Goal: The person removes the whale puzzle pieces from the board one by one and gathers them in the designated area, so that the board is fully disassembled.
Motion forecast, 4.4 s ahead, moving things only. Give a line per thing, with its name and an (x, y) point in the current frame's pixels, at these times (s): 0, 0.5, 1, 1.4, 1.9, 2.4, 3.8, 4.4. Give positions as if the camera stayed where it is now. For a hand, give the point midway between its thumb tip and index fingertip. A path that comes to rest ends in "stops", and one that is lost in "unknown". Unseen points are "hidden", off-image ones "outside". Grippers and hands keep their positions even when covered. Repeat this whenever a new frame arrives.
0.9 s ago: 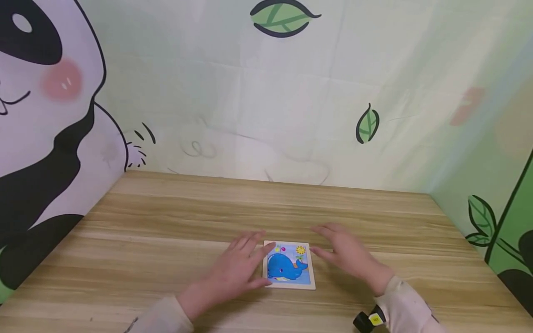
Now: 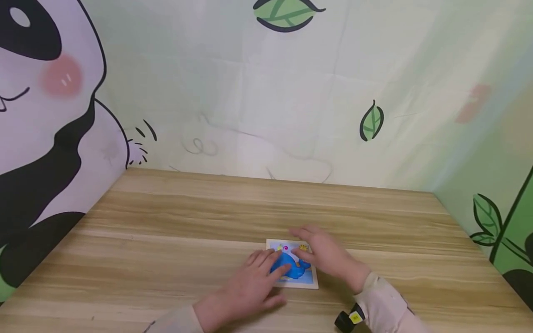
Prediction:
right hand: (285, 235) (278, 238) (276, 241) stops

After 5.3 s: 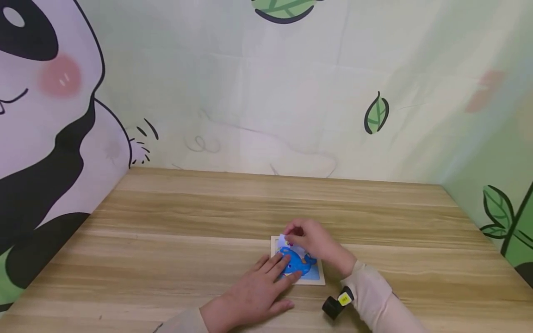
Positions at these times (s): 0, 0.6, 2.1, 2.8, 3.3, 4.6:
light blue corner puzzle piece: (284, 241) (294, 235) (334, 240) (337, 247) stops
right hand: (281, 232) (292, 225) (325, 228) (327, 234) (326, 233) (322, 231)

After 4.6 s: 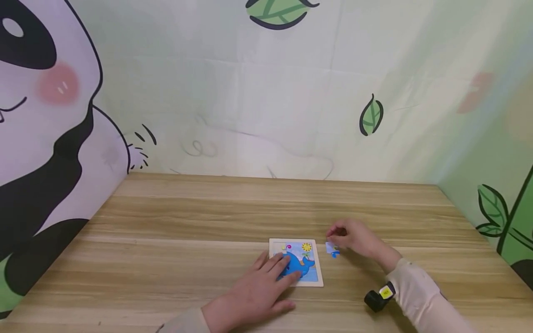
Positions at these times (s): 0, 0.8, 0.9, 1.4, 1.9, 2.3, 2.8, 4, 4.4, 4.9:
right hand: (320, 233) (311, 232) (310, 232) (299, 234) (292, 235) (287, 235) (282, 240) (282, 243) (282, 243) (283, 237)

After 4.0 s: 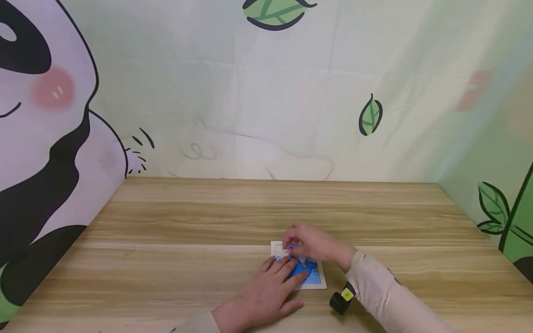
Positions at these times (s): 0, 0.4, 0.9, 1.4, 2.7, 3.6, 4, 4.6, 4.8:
puzzle piece with pink dot: (292, 249) (293, 249) (293, 248) (294, 247) (304, 242) (325, 240) (332, 241) (341, 243) (344, 244)
right hand: (283, 245) (284, 245) (284, 239) (285, 238) (296, 231) (313, 228) (319, 229) (328, 231) (331, 232)

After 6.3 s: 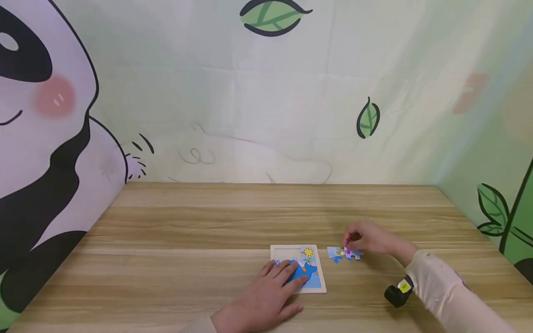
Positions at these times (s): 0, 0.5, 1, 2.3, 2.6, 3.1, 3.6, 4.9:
right hand: (336, 240) (335, 240) (327, 235) (308, 242) stops

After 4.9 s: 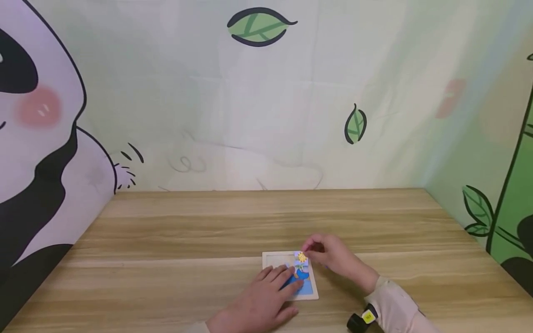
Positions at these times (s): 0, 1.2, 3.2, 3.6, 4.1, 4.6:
puzzle piece with yellow sun: (301, 258) (317, 248) (358, 256) stops
right hand: (298, 247) (312, 237) (349, 242) (350, 244) stops

